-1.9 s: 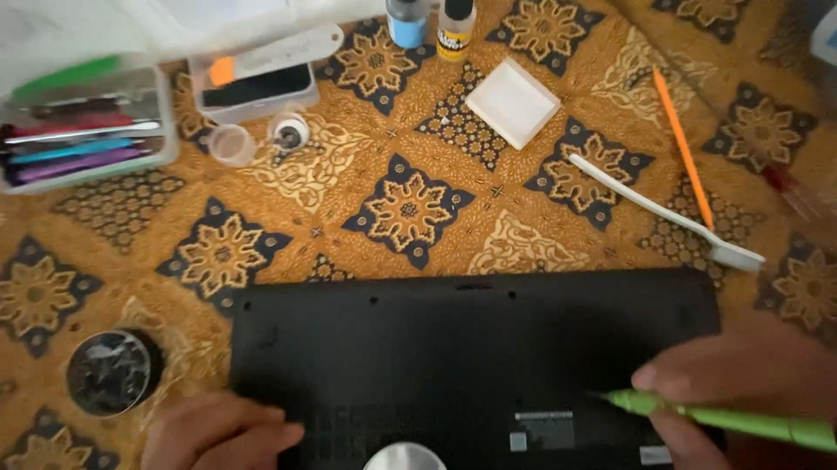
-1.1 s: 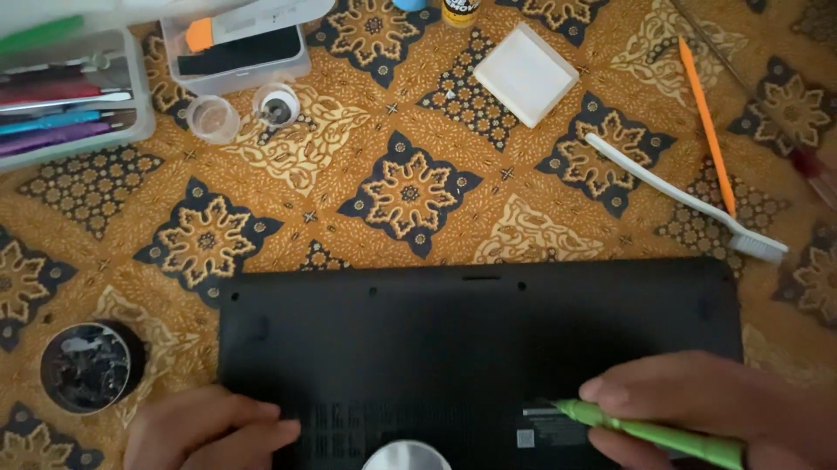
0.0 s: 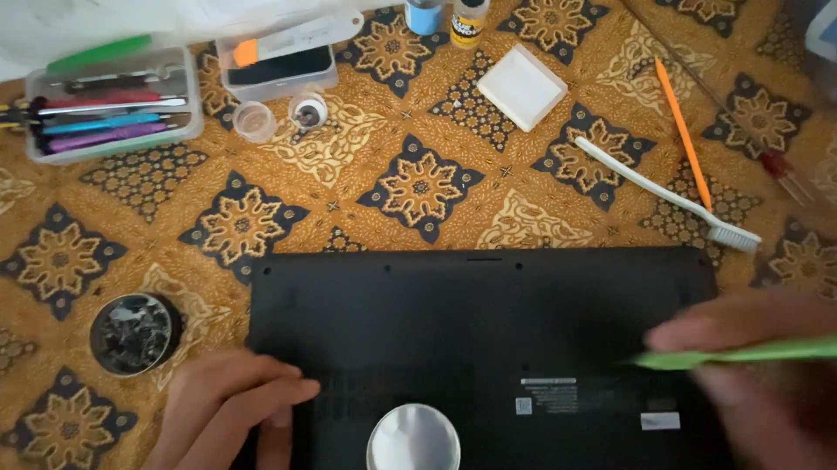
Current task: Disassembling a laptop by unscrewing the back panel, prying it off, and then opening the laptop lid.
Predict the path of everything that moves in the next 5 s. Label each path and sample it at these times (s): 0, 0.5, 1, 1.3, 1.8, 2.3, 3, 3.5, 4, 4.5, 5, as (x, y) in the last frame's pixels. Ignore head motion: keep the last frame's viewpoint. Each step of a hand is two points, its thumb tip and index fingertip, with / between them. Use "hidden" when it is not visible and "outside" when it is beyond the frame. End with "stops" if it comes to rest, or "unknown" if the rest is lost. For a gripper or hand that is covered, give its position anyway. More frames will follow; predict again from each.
green precision screwdriver: (739, 354) (744, 425) (746, 461) (631, 418) (606, 372) (583, 344) (575, 352) (570, 357) (565, 371) (560, 386) hidden
left hand: (296, 414)/(315, 382) (278, 446)/(296, 420) (276, 445)/(298, 420) (302, 419)/(315, 392) (296, 391)/(327, 373) (273, 418)/(313, 401) (268, 434)/(304, 424) (274, 429)/(310, 420) (287, 418)/(320, 404) (288, 421)/(321, 402) (284, 427)/(318, 408)

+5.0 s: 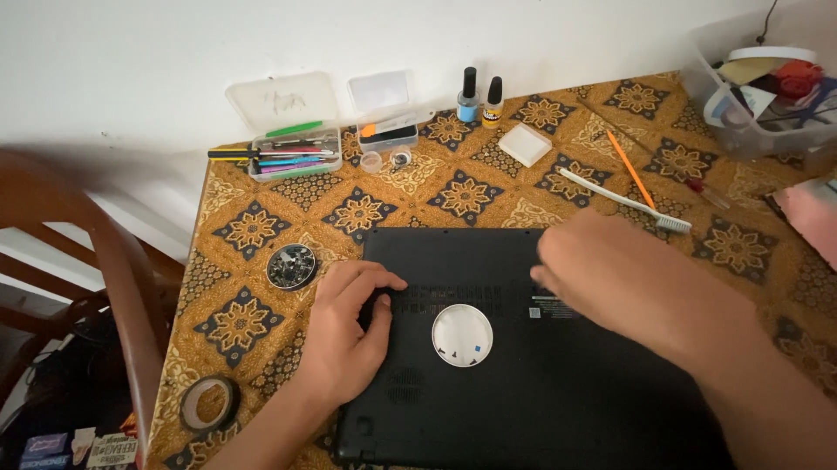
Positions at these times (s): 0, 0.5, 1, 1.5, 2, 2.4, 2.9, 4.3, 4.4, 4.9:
green precision screwdriver: hidden hidden hidden (564, 270) (540, 280) (520, 296) (738, 257) (710, 264) (710, 265) (713, 256)
left hand: (384, 295)/(403, 287) (384, 294)/(403, 286) (384, 295)/(403, 288) (384, 295)/(403, 288) (450, 336)/(445, 305) (468, 338)/(463, 326) (383, 304)/(406, 291) (388, 297)/(402, 282) (386, 297)/(404, 288) (382, 298)/(405, 289)
right hand: (538, 277)/(594, 284) (590, 285)/(567, 307) (538, 280)/(589, 295) (573, 284)/(555, 278) (520, 303)/(511, 296) (501, 324)/(489, 315) (700, 275)/(721, 267) (683, 290)/(694, 223) (682, 289)/(696, 230) (674, 283)/(696, 212)

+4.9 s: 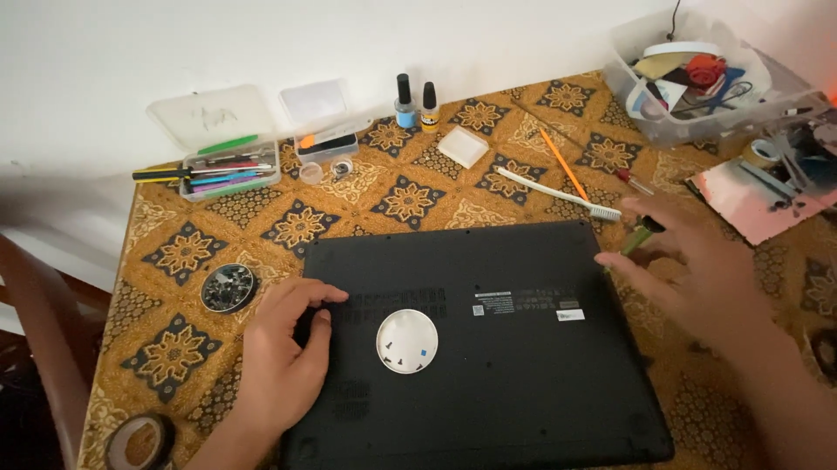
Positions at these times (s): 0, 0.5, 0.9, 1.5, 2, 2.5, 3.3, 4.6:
green precision screwdriver: (636, 239) (679, 208) (615, 180) (616, 185) (615, 186) (621, 183) (619, 176) (609, 182)
right hand: (605, 268)/(617, 198) (641, 220)/(695, 152) (592, 192)/(616, 130) (592, 196)/(617, 142) (593, 202)/(613, 149) (591, 198)/(627, 141) (585, 206)/(636, 141) (595, 200)/(590, 201)

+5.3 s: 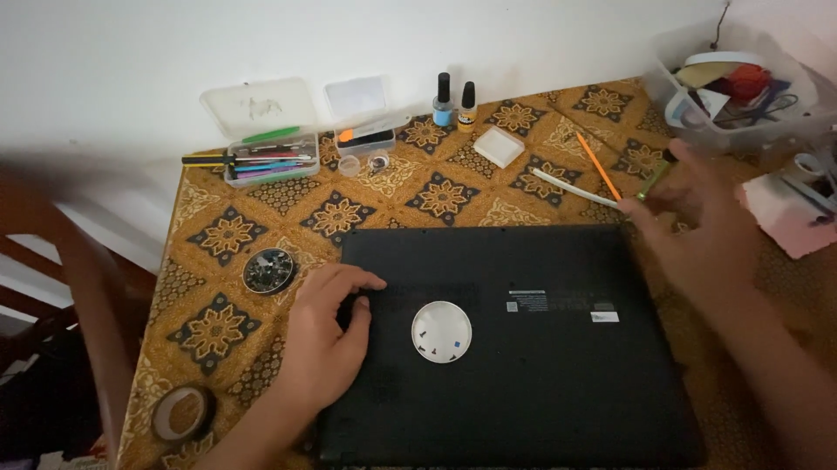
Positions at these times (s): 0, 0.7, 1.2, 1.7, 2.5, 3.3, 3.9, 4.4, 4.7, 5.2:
green precision screwdriver: (653, 179) (658, 182) (658, 179) (654, 181) (660, 179) (671, 169) (477, 243) (496, 222) (492, 138) (429, 171)
left hand: (364, 297)/(383, 286) (364, 297)/(384, 284) (364, 295)/(384, 284) (364, 296)/(384, 284) (362, 295)/(384, 286) (364, 295)/(384, 285) (445, 336)/(428, 301) (416, 318)/(427, 300) (355, 288)/(372, 279) (361, 280)/(371, 262)
right hand: (624, 204)/(671, 145) (634, 201)/(666, 158) (623, 209)/(669, 145) (632, 204)/(673, 143) (641, 200)/(684, 139) (643, 188)/(711, 117) (469, 269)/(497, 185) (489, 233)/(516, 162) (478, 164)/(502, 90) (426, 198)/(428, 136)

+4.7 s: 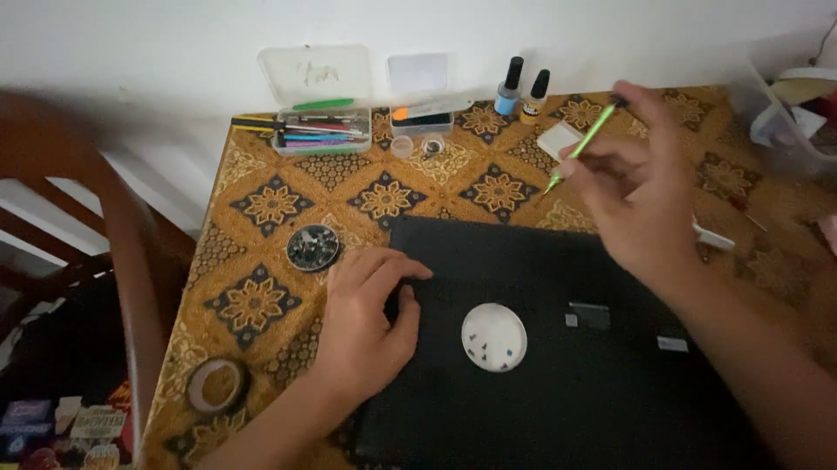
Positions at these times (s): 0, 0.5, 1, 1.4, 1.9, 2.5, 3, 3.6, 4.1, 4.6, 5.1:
green precision screwdriver: (585, 141) (500, 168) (496, 185) (659, 158) (761, 185) (728, 198) (721, 197) (635, 181) (607, 234) (616, 198) (413, 158)
left hand: (408, 286)/(427, 278) (411, 277)/(422, 258) (404, 272)/(417, 255) (406, 272)/(418, 258) (397, 277)/(404, 254) (360, 301)/(366, 272) (311, 322)/(317, 291) (386, 287)/(390, 265) (402, 269)/(406, 265) (402, 276)/(409, 265) (361, 289)/(374, 255)
right hand: (561, 168)/(610, 89) (490, 197)/(506, 129) (489, 212)/(500, 146) (628, 188)/(693, 111) (740, 191)/(812, 135) (718, 200)/(767, 162) (710, 200)/(758, 160) (598, 190)/(609, 184) (607, 246)/(587, 232) (592, 216)/(580, 195) (403, 185)/(408, 122)

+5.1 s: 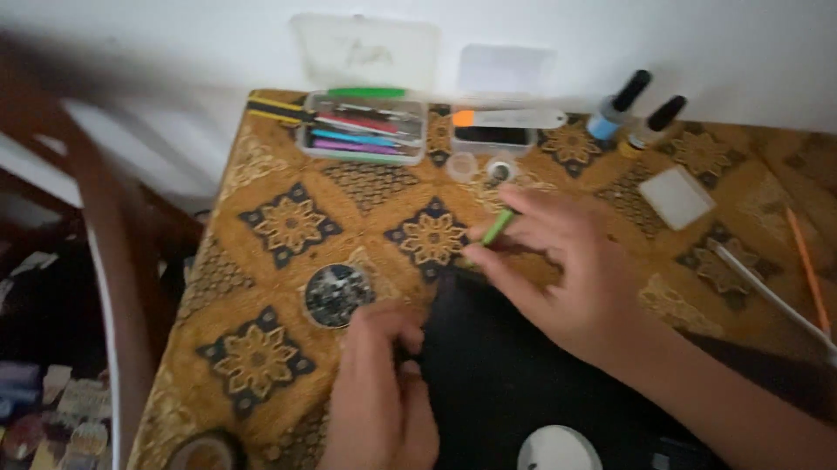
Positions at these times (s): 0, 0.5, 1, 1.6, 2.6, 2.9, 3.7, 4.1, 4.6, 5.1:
green precision screwdriver: (494, 230) (482, 253) (478, 260) (478, 254) (482, 250) (468, 274) (475, 260) (474, 260) (467, 272) (472, 255)
left hand: (395, 391)/(418, 351) (404, 370)/(428, 336) (410, 370)/(437, 335) (405, 376)/(435, 336) (405, 350)/(433, 329) (408, 347)/(430, 324) (408, 343)/(433, 309) (409, 345)/(433, 314) stops
right hand: (472, 258)/(500, 182) (470, 276)/(492, 212) (465, 277)/(481, 229) (453, 277)/(483, 233) (463, 272)/(491, 208) (455, 290)/(471, 235) (458, 280)/(488, 215) (463, 277)/(488, 217) (464, 285)/(477, 226) (463, 277)/(487, 214)

